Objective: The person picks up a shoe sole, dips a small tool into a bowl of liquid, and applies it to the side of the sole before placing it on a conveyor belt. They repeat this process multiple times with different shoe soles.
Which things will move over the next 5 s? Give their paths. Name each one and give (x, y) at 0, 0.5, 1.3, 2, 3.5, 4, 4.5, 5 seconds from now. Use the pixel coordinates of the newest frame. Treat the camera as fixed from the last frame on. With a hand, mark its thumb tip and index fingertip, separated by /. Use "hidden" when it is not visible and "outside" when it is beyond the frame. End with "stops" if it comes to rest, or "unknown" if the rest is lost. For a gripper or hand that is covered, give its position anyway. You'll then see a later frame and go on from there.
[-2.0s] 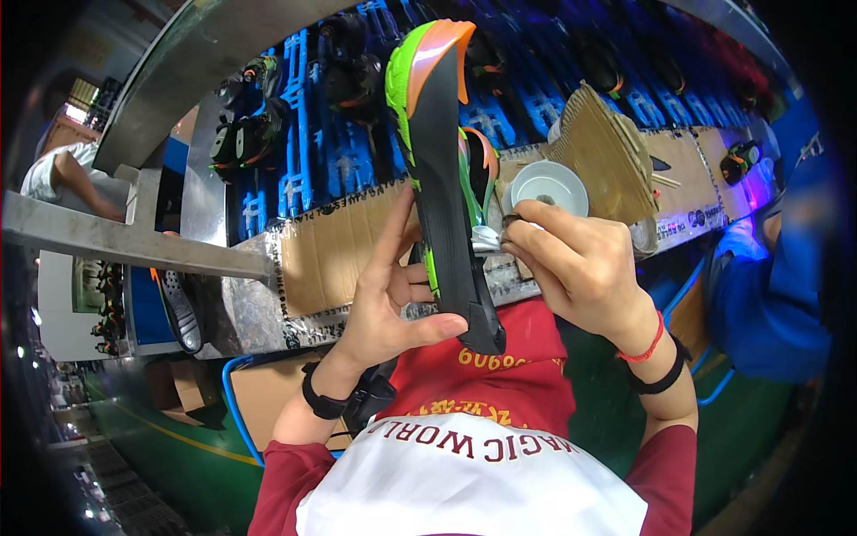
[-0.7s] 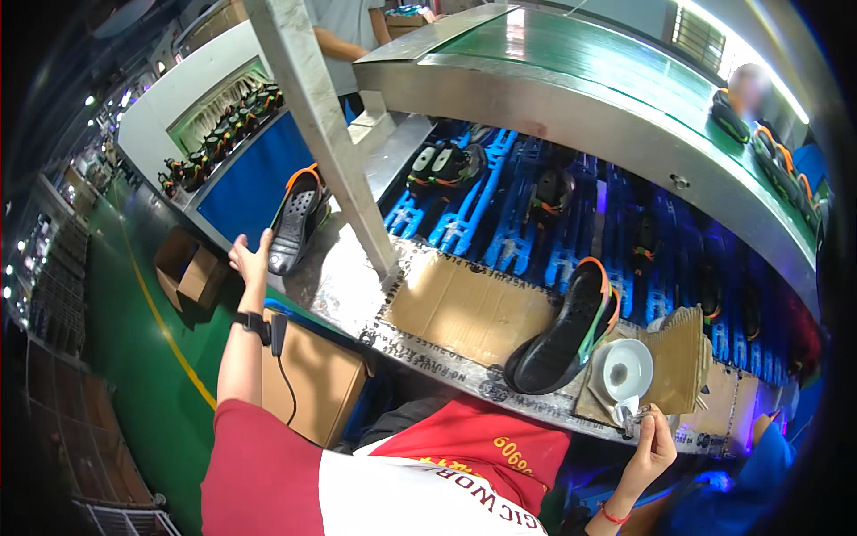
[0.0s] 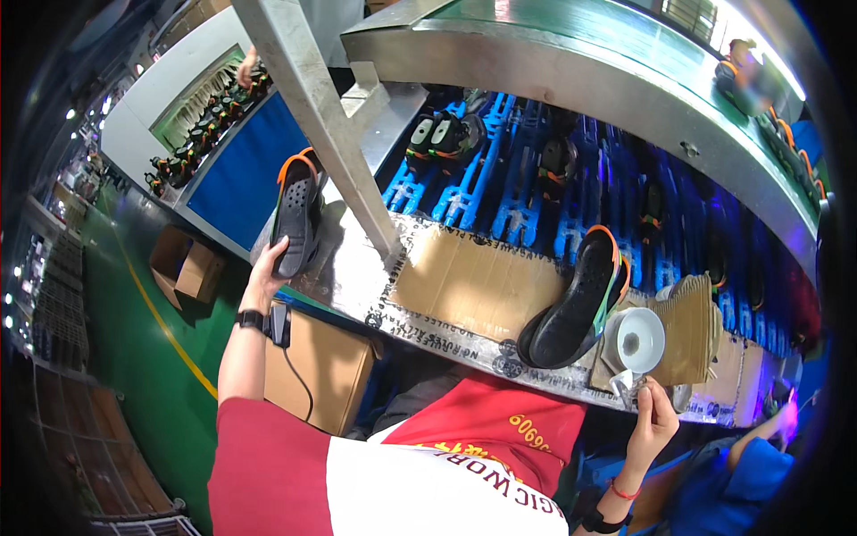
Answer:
small metal clip tool with white pad: (628, 385) (630, 376) (630, 341) (636, 345) (606, 366) (604, 367) (614, 354) (625, 340)
black, orange and green shoe sole: (296, 214) (350, 317) (427, 263) (595, 255) (599, 284) (612, 287) (625, 293) (613, 291)
black, orange and green shoe sole: hidden (379, 297) (420, 246) stops
left hand: (286, 238)/(286, 234) (328, 338)/(337, 332) (355, 269)/(360, 272) (449, 259)/(525, 268) (531, 395)/(570, 371) (548, 405)/(583, 305) (565, 402)/(586, 272) (559, 403)/(574, 275)
right hand: (645, 391)/(644, 385) (647, 383)/(648, 375) (636, 346)/(639, 342) (645, 345)/(648, 340) (619, 374)/(624, 367) (618, 377)/(623, 369) (622, 369)/(634, 358) (632, 356)/(647, 346)

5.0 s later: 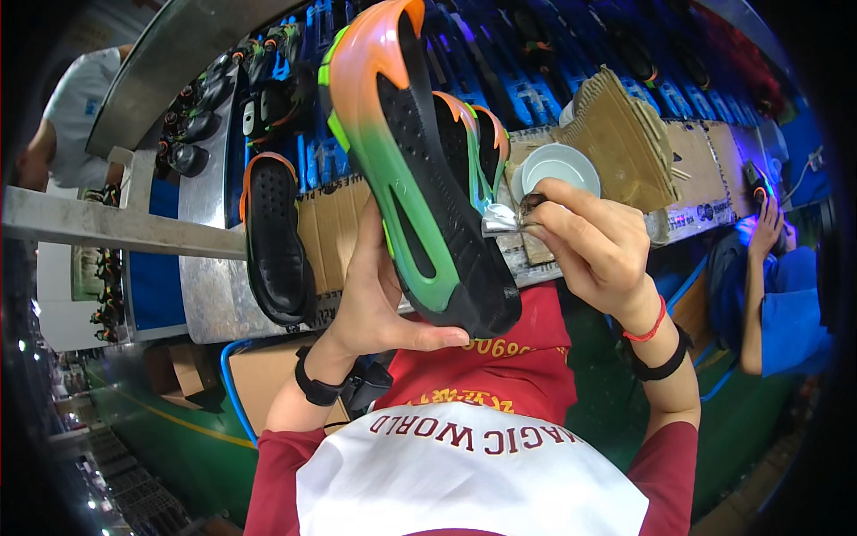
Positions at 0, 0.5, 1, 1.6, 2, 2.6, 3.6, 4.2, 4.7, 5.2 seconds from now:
small metal clip tool with white pad: (508, 217) (484, 280) (479, 267) (477, 282) (540, 250) (641, 247) (548, 192) (559, 194) (517, 236) (517, 259)
black, orange and green shoe sole: (420, 181) (386, 348) (416, 356) (421, 350) (463, 279) hidden hidden hidden hidden hidden
black, orange and green shoe sole: (279, 239) (279, 239) (279, 239) (279, 239) (279, 239) (279, 239) (310, 217) (358, 173) (398, 165) (461, 169)
left hand: (460, 341)/(399, 177) (410, 266)/(368, 224) (407, 282)/(408, 254) (424, 259)/(418, 258) (476, 272)/(472, 178) (546, 125)/(519, 56) (283, 273)/(317, 225) (431, 303)/(390, 185) (474, 337)/(459, 251) (469, 330)/(468, 244)
right hand: (535, 229)/(543, 211) (518, 266)/(516, 256) (506, 258)/(508, 246) (509, 273)/(505, 262) (583, 243)/(581, 231) (670, 249)/(661, 245) (556, 183)/(560, 181) (576, 188)/(578, 182) (543, 242)/(544, 227) (543, 250)/(542, 237)

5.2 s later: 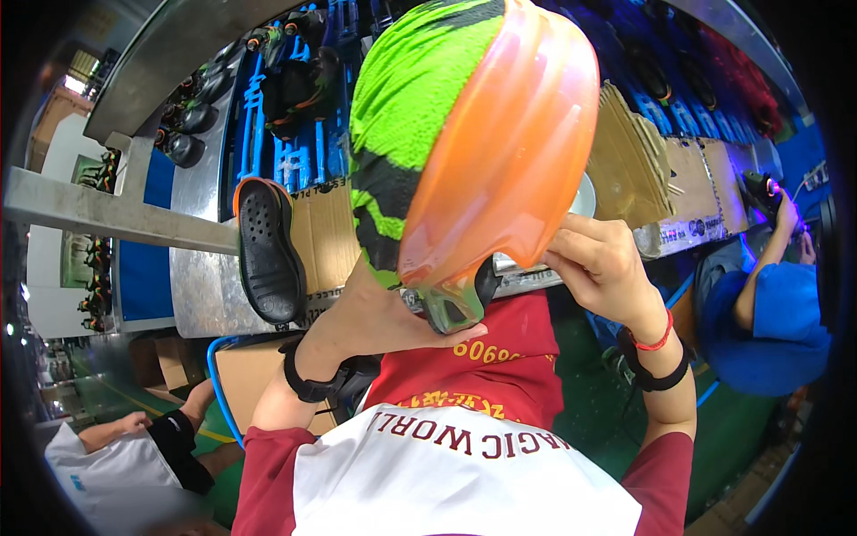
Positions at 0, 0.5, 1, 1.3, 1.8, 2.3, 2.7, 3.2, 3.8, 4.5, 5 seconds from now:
small metal clip tool with white pad: (514, 265) (512, 266) (529, 233) (530, 235) (525, 223) (492, 250) (486, 230) (496, 258) (465, 278) (458, 287) (576, 248)
black, orange and green shoe sole: (462, 174) (473, 168) (458, 145) (441, 170) (391, 183) (418, 185) (418, 188) (367, 358) (395, 370) (405, 369) (470, 197)
left hand: (463, 335)/(466, 248) (475, 332)/(436, 182) (490, 327)/(395, 144) (483, 326)/(389, 149) (455, 329)/(371, 172) (463, 328)/(385, 167) (461, 333)/(381, 170) (388, 290)/(383, 233) (357, 314)/(392, 259) (396, 312)/(399, 260) (474, 300)/(402, 198)
right hand: (540, 258)/(539, 245) (536, 264)/(536, 252) (544, 246)/(545, 231) (546, 232)/(544, 221) (552, 228)/(554, 215) (520, 262)/(522, 246) (514, 241)/(515, 226) (528, 250)/(529, 238) (496, 269)/(495, 258) (493, 281)/(491, 268) (592, 229)/(584, 222)

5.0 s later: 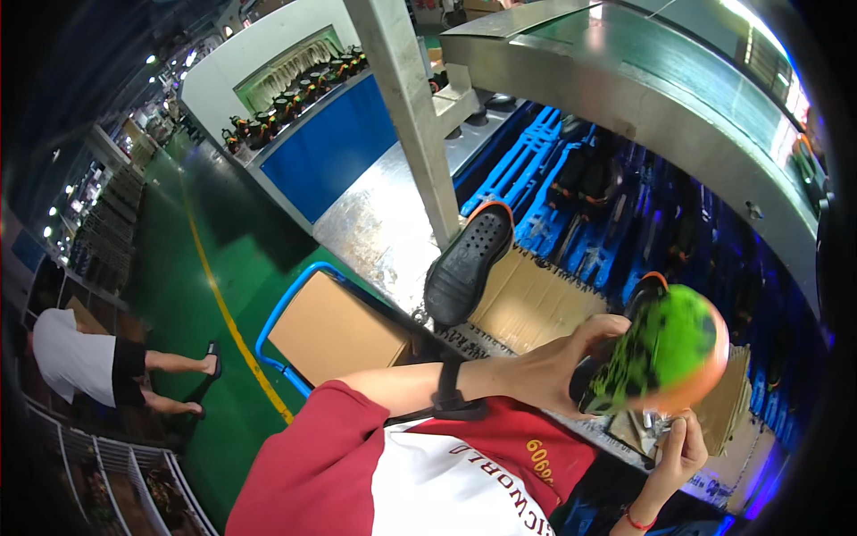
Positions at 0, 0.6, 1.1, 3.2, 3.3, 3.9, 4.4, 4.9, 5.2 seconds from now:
small metal clip tool with white pad: (655, 431) (659, 451) (652, 419) (618, 404) (617, 404) (605, 412) (637, 396) (643, 387) (636, 374)
black, orange and green shoe sole: (645, 292) (645, 292) (645, 292) (546, 409) (547, 410) (561, 416) (561, 387) (640, 314) (642, 323)
left hand: (590, 417)/(621, 325) (800, 155)/(806, 169) (578, 348)/(563, 320) (613, 379)/(628, 338) (613, 378)/(627, 341) (607, 391)/(641, 342) (570, 450)/(662, 324) (602, 413)/(614, 285) (602, 420)/(621, 292)
right hand: (673, 426)/(671, 418) (672, 460)/(673, 452) (666, 424)/(670, 420) (629, 416)/(637, 409) (629, 417)/(636, 410) (626, 418)/(627, 411) (641, 411)/(652, 405) (652, 403)/(663, 398) (641, 391)/(652, 383)

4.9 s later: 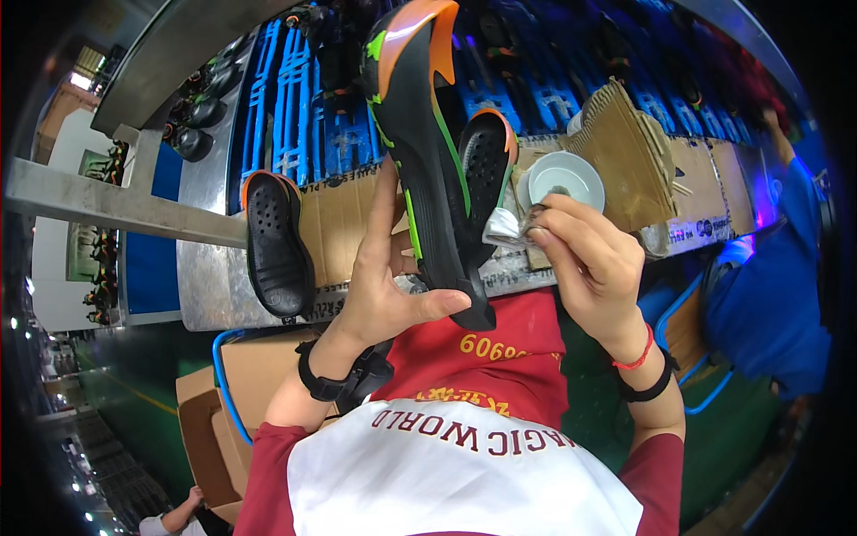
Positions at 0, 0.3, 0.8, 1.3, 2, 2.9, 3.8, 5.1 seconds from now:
small metal clip tool with white pad: (510, 226) (487, 220) (485, 222) (556, 213) (603, 240) (552, 201) (531, 232) (520, 235)
black, orange and green shoe sole: (426, 161) (440, 166) (436, 170) (461, 155) hidden hidden hidden hidden
black, orange and green shoe sole: (279, 244) (279, 244) (279, 244) (279, 244) (279, 244) (282, 217) (381, 195) (431, 172)
left hand: (470, 300)/(379, 155) (481, 305)/(395, 154) (478, 312)/(392, 161) (478, 301)/(426, 167) (444, 166)/(408, 129) (261, 257)/(298, 209) (469, 320)/(462, 271) (467, 333)/(391, 152)
right hand: (540, 233)/(545, 221) (512, 232)/(515, 217) (509, 233)/(515, 218) (582, 215)/(588, 205) (627, 229)/(625, 224) (564, 198)/(565, 195) (556, 237)/(562, 227) (544, 246)/(550, 230)

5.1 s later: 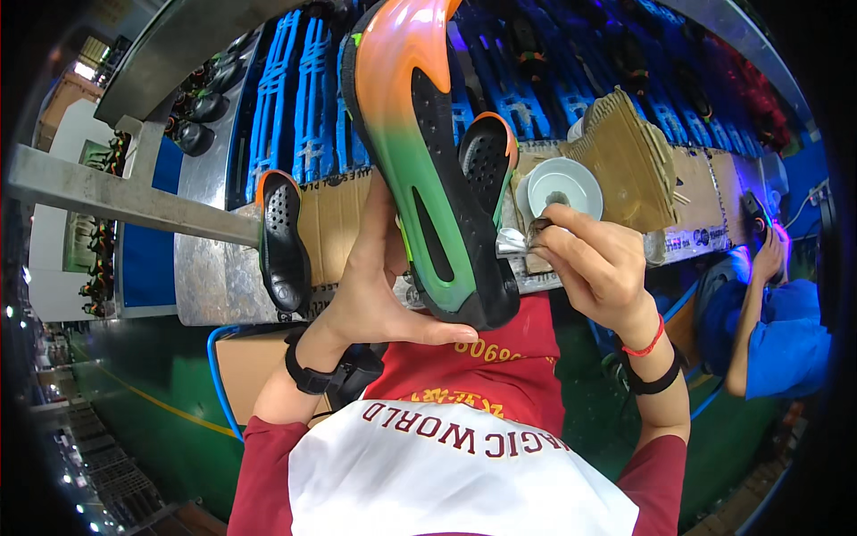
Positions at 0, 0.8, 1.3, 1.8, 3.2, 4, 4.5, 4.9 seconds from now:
small metal clip tool with white pad: (518, 240) (533, 222) (494, 284) (492, 273) (587, 240) (554, 208) (557, 207) (558, 224)
black, orange and green shoe sole: (431, 174) (375, 216) (414, 349) (429, 355) hidden hidden hidden hidden
black, orange and green shoe sole: (485, 167) (485, 167) (485, 167) (485, 167) (470, 198) (427, 204) (407, 172) (381, 259)
left hand: (463, 335)/(393, 153) (407, 249)/(442, 199) (345, 273)/(416, 244) (380, 309)/(419, 252) (481, 192)/(455, 143) (401, 272)/(420, 210) (370, 238)/(430, 197) (465, 288)/(482, 183)
right hand: (542, 251)/(548, 236) (562, 228)/(569, 217) (522, 276)/(523, 263) (520, 274)/(522, 262) (609, 233)/(606, 225) (564, 203)/(566, 201) (571, 206)/(573, 202) (577, 231)/(583, 221)

